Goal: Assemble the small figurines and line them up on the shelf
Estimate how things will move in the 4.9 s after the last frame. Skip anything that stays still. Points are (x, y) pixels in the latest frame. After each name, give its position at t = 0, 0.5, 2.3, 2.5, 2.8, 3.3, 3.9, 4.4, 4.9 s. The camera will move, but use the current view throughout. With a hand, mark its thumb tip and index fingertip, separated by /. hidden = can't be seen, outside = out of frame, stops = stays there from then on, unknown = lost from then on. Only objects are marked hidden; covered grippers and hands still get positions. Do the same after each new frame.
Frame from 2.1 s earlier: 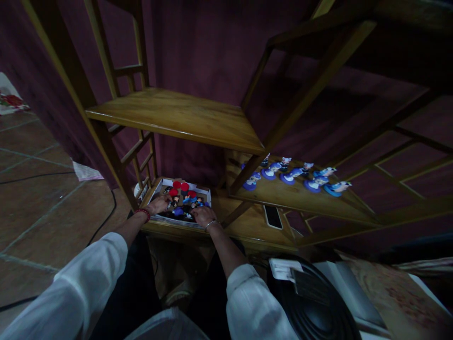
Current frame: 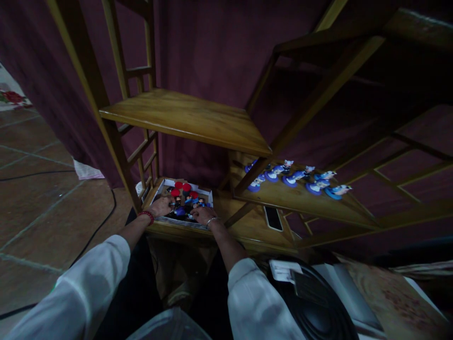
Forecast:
small blue and white figurine: (172, 204) (174, 206) (186, 210) (187, 209) (192, 208) stops
left hand: (172, 207)/(176, 205) (171, 205)/(177, 202) (183, 215)/(183, 215) (185, 218)/(183, 217) (183, 218)/(183, 216) (181, 218)/(184, 217) (181, 217)/(183, 215) (182, 216)/(183, 214) (178, 212)/(182, 213)

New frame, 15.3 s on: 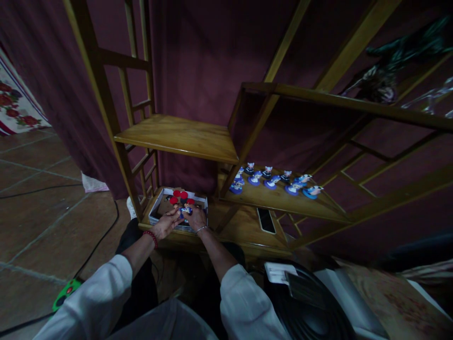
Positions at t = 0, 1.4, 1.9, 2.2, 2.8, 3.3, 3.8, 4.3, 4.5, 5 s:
small blue and white figurine: (187, 211) (191, 211) (194, 215) (195, 217) (194, 218) (194, 218) (195, 218) (197, 216) stops
round purple figurine base: (182, 213) (184, 213) (187, 217) (188, 219) (188, 220) (188, 220) (188, 220) (189, 218) stops
left hand: (181, 213)/(182, 209) (185, 207)/(185, 212) (187, 207)/(190, 218) (187, 208)/(190, 217) (188, 208)/(190, 219) (188, 208)/(190, 219) (188, 208)/(191, 217) (189, 209)/(192, 214) (190, 209)/(192, 214) (192, 212)/(192, 214)
right hand: (185, 212)/(184, 207) (189, 212)/(187, 205) (192, 216)/(190, 209) (193, 218)/(190, 212) (193, 220)/(188, 215) (193, 220)/(188, 214) (193, 220)/(189, 213) (194, 218)/(193, 211) (195, 217)/(194, 210) (196, 216)/(196, 210)

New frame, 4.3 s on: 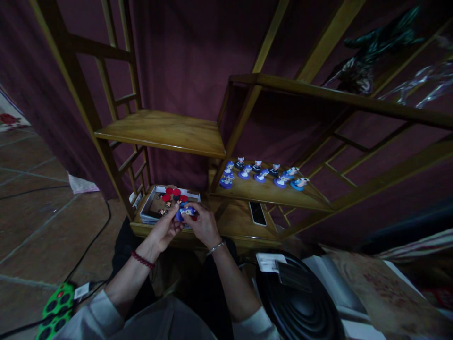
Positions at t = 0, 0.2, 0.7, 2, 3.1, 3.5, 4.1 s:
left hand: (180, 205)/(183, 210) (180, 205)/(183, 209) (182, 208)/(182, 210) (184, 215)/(185, 204) stops

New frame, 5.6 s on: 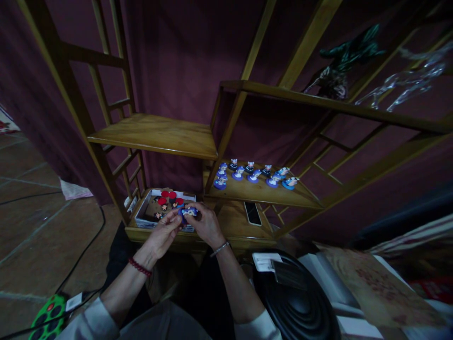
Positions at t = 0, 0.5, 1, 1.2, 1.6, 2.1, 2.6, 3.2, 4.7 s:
small blue and white figurine: (190, 212) (191, 209) (197, 208) (203, 209) (216, 212) (232, 212) (247, 202) (249, 188) (241, 182)
round purple figurine base: (183, 215) (186, 215) (195, 214) (202, 215) (215, 217) (231, 217) (245, 207) (248, 193) (240, 186)
left hand: (183, 218)/(184, 210) (185, 218)/(185, 211) (192, 218)/(192, 210) (199, 218)/(198, 211) (212, 221)/(211, 212) (231, 220)/(228, 211) (245, 213)/(243, 205) (243, 208)/(247, 192) (239, 202)/(239, 188)
right hand: (188, 215)/(184, 209) (189, 216)/(190, 200) (198, 218)/(199, 204) (202, 221)/(204, 207) (215, 224)/(217, 212) (230, 223)/(230, 214) (244, 212)/(244, 204) (246, 197)/(246, 191) (240, 190)/(241, 184)

